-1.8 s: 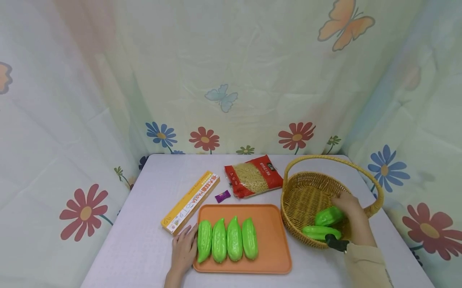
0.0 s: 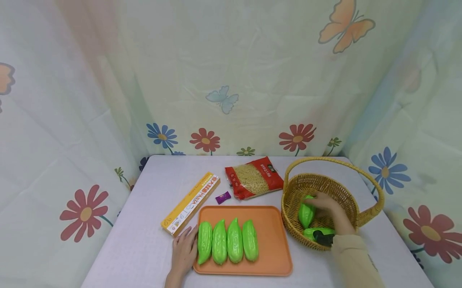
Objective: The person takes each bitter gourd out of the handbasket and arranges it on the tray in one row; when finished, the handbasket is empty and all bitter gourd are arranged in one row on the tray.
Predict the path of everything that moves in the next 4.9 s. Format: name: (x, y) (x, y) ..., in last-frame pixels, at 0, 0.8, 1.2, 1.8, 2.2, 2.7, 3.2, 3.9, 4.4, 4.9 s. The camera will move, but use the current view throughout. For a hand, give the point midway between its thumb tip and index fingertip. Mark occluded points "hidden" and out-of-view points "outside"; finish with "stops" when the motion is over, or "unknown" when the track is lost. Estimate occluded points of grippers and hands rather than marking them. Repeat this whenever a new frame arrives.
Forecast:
green bitter gourd: (308, 211) (301, 200) (295, 199) (280, 207) (269, 225) (263, 240) (263, 239) (264, 243) stops
right hand: (319, 198) (313, 187) (307, 184) (290, 192) (277, 210) (271, 222) (273, 222) (272, 223) (276, 221) (304, 215)

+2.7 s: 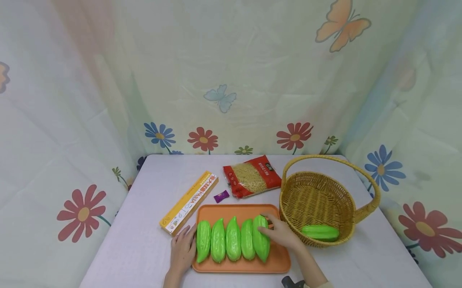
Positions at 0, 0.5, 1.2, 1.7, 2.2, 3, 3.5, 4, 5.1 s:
green bitter gourd: (320, 232) (320, 232) (320, 232) (320, 232) (320, 232) (320, 232) (316, 231) (311, 232) (299, 215)
right hand: (269, 220) (271, 220) (270, 221) (274, 219) (302, 213) (339, 214) (333, 217) (328, 220) (311, 209)

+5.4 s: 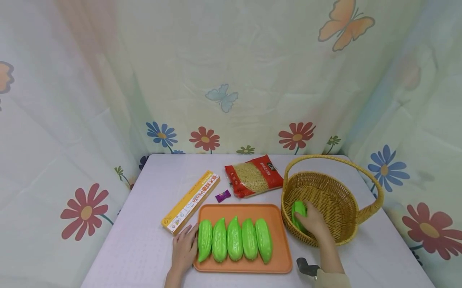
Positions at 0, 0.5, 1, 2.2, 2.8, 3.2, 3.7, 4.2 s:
green bitter gourd: (299, 215) (295, 214) (293, 209) (281, 211) (273, 229) (276, 235) (278, 238) hidden
right hand: (310, 208) (306, 207) (307, 201) (294, 205) (285, 222) (289, 228) (291, 231) unknown

